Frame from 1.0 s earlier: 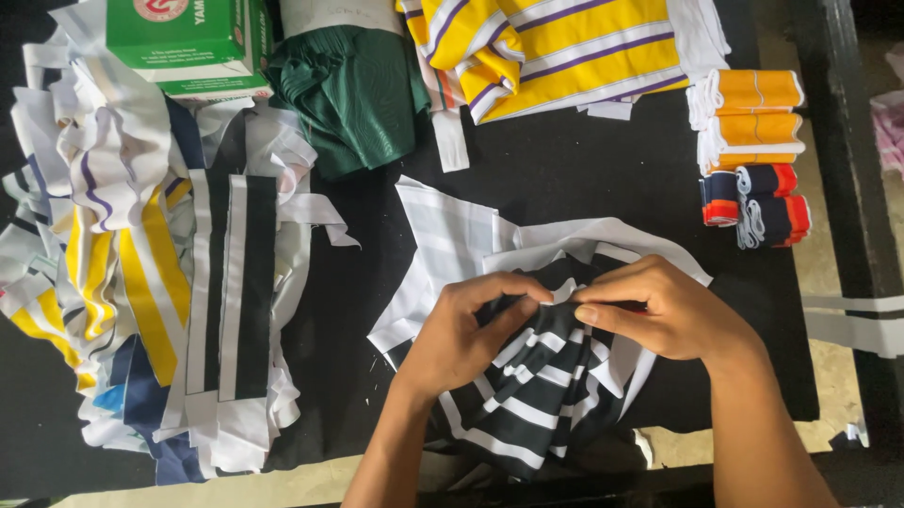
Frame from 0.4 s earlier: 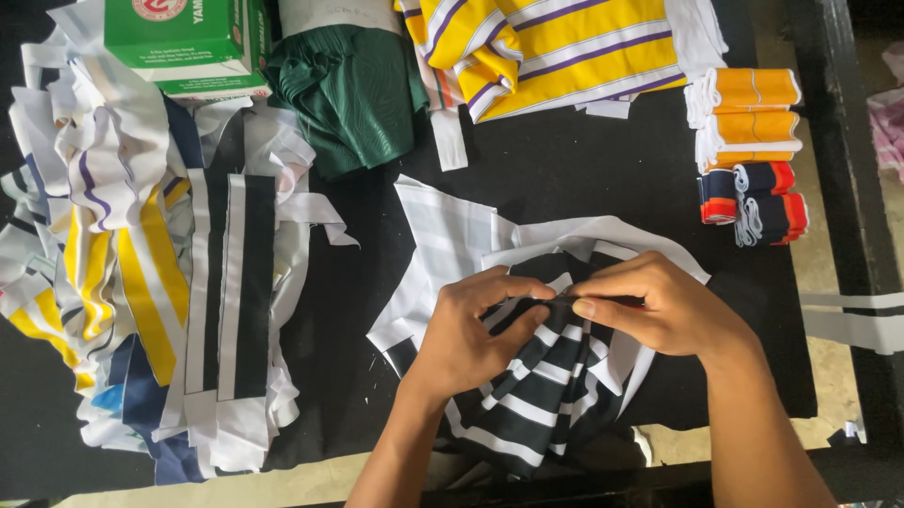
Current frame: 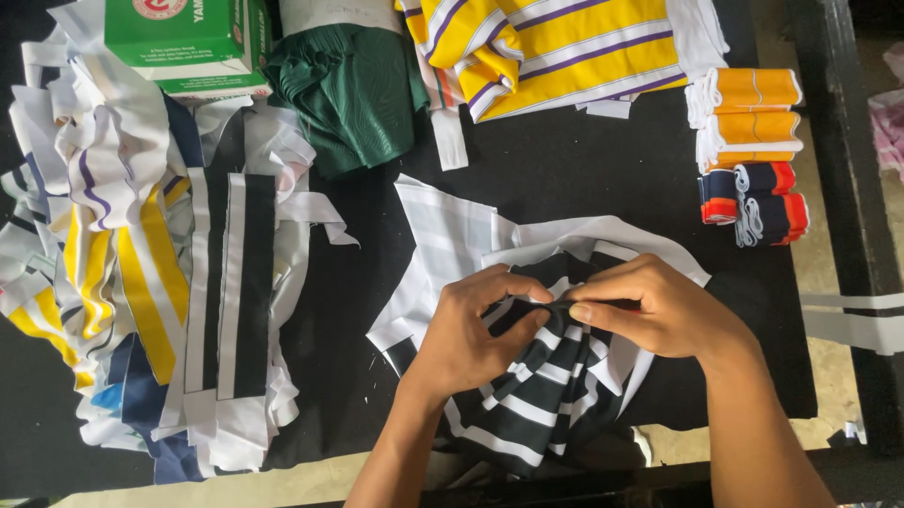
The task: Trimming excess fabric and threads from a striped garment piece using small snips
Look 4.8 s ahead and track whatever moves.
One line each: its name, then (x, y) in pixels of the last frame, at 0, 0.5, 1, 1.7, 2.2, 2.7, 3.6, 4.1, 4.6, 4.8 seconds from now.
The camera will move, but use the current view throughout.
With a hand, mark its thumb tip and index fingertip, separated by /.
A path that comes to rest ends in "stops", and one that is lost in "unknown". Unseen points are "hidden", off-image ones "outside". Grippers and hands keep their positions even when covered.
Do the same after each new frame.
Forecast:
right hand: (574, 305)/(556, 323) (572, 303)/(557, 323) (573, 303)/(555, 318) (575, 306)/(552, 316) (578, 312)/(554, 322) (569, 312)/(554, 327) (563, 311)/(589, 343) (566, 311)/(572, 341) (568, 311)/(557, 332) (568, 315)/(552, 327)

